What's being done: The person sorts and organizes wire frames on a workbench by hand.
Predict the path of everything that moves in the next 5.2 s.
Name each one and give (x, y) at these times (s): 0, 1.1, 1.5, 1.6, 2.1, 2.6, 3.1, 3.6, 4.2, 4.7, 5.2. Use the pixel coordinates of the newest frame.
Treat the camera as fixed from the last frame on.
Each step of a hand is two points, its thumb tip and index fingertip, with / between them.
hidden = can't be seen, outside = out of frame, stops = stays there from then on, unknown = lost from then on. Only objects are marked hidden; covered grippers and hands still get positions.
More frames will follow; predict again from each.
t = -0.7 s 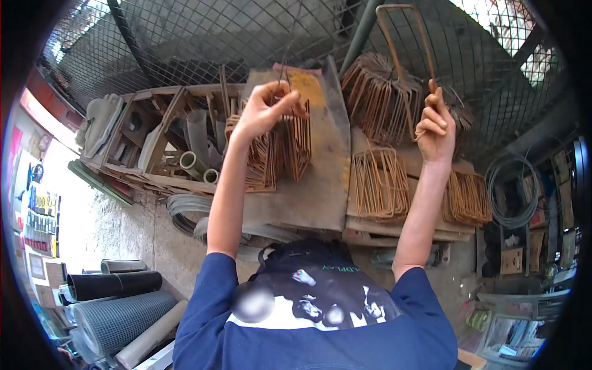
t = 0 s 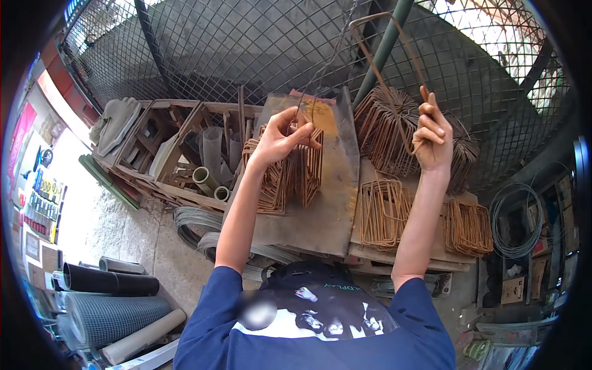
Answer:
rusty rectangular wire frame: (392, 76) (343, 159) (339, 171) (334, 169) (317, 174) hidden hidden hidden hidden hidden hidden
rusty rectangular wire frame: hidden hidden hidden hidden hidden (390, 209) (387, 205) (415, 163) (387, 82) (343, 163) (329, 168)
left hand: (308, 123)/(307, 130) (272, 103)/(309, 112) (271, 103)/(312, 142) (272, 102)/(311, 142) (302, 118)/(311, 139) (289, 108)/(317, 135) (286, 107)/(315, 133) (291, 110)/(316, 134) (297, 115)/(315, 135) (284, 106)/(321, 115) (286, 107)/(312, 146)
right hand: (438, 101)/(421, 87) (385, 162)/(371, 158) (370, 175)/(358, 171) (358, 178)/(355, 175) (301, 193)/(330, 153) (367, 197)/(399, 180) (378, 204)/(410, 189) (407, 184)/(434, 169) (402, 145)/(427, 89) (355, 203)/(376, 161) (338, 205)/(364, 173)

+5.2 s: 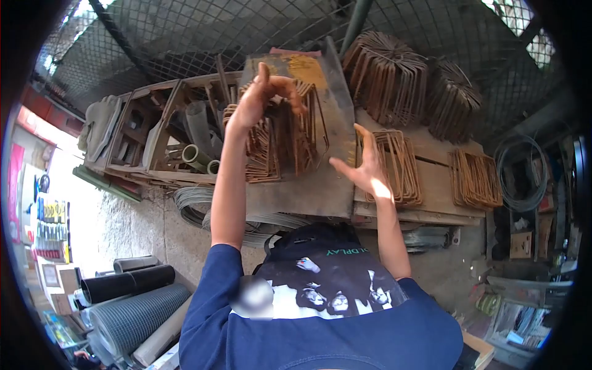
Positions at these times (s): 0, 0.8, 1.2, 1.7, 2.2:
rusty rectangular wire frame: hidden (387, 166) (388, 164) (437, 114) (458, 27)
right hand: (335, 163)/(360, 125) (362, 175)/(394, 145) (360, 171)/(389, 139) (443, 117)/(453, 90) outside

